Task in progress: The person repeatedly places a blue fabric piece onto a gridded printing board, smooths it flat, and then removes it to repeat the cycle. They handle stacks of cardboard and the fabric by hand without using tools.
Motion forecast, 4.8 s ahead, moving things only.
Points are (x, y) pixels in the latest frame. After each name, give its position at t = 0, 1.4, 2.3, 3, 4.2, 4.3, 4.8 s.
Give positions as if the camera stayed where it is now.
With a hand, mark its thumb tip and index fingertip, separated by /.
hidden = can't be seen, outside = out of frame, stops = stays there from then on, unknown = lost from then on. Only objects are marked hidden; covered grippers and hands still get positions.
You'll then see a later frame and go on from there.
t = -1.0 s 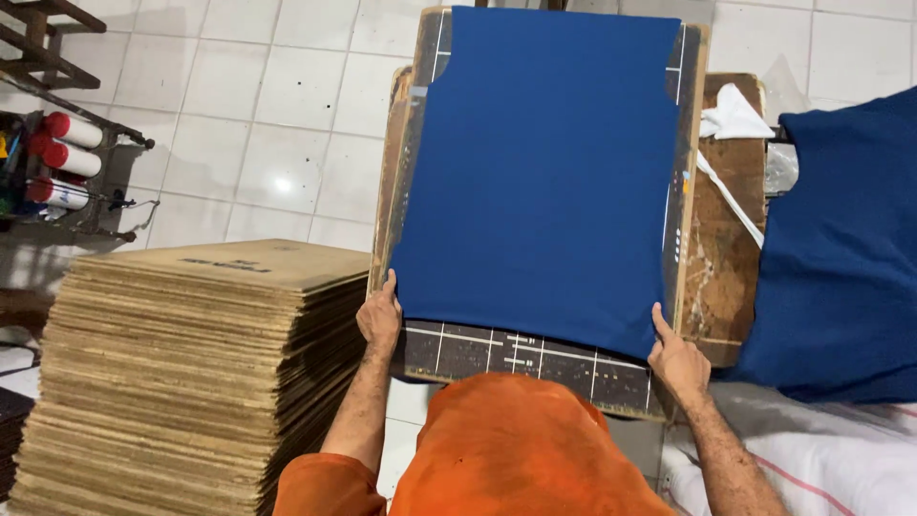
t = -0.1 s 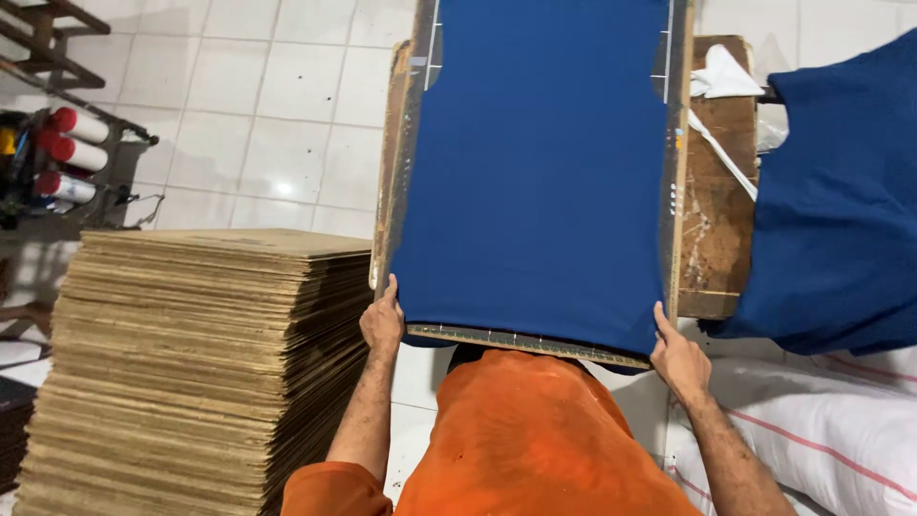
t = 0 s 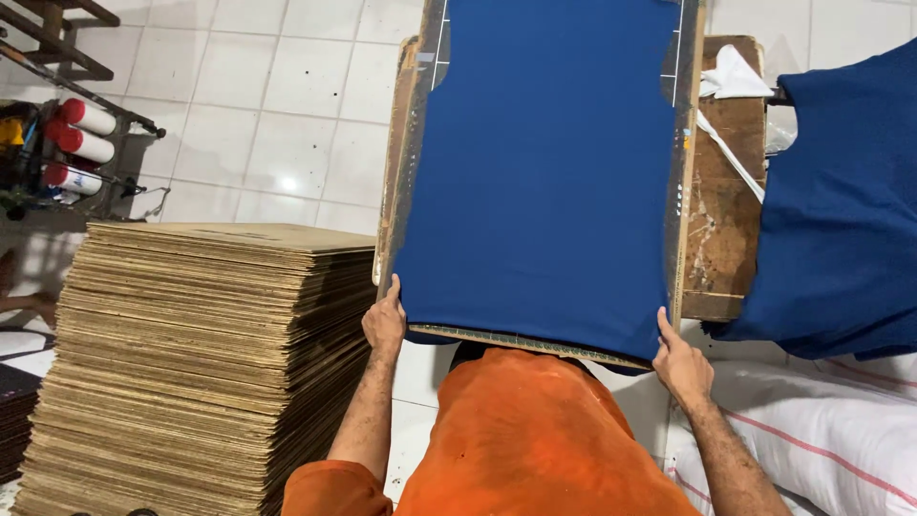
blue fabric shirt panel: (545, 158) (537, 205) (533, 203) (525, 202) (529, 191) (530, 192) (551, 188)
left hand: (394, 300)/(396, 274) (384, 335)/(365, 314) (384, 336)/(364, 315) (453, 265)/(430, 237) (633, 334)/(662, 314) (630, 356)/(664, 337) (523, 283)/(515, 252)
right hand: (664, 343)/(659, 309) (647, 388)/(668, 368) (643, 383)/(674, 376) (746, 310)/(745, 316) (653, 339)/(695, 324) (651, 358)/(696, 341) (637, 320)/(663, 293)

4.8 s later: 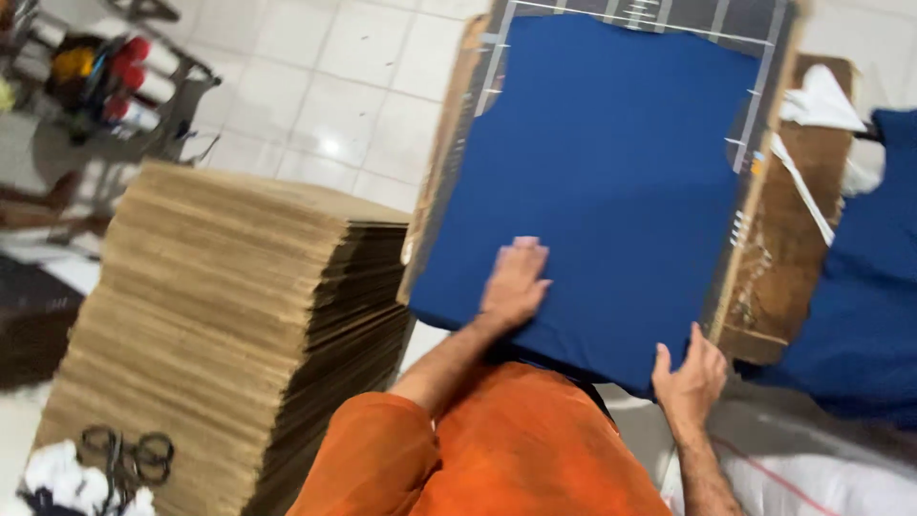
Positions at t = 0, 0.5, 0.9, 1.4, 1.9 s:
left hand: (549, 289)/(546, 256) (405, 379)/(381, 357) (294, 336)/(256, 329) (265, 329)/(230, 333) (263, 327)/(228, 330)
right hand: (663, 349)/(696, 326) (553, 307)/(573, 272) (564, 281)/(591, 261) (549, 273)/(580, 265) (551, 272)/(581, 262)

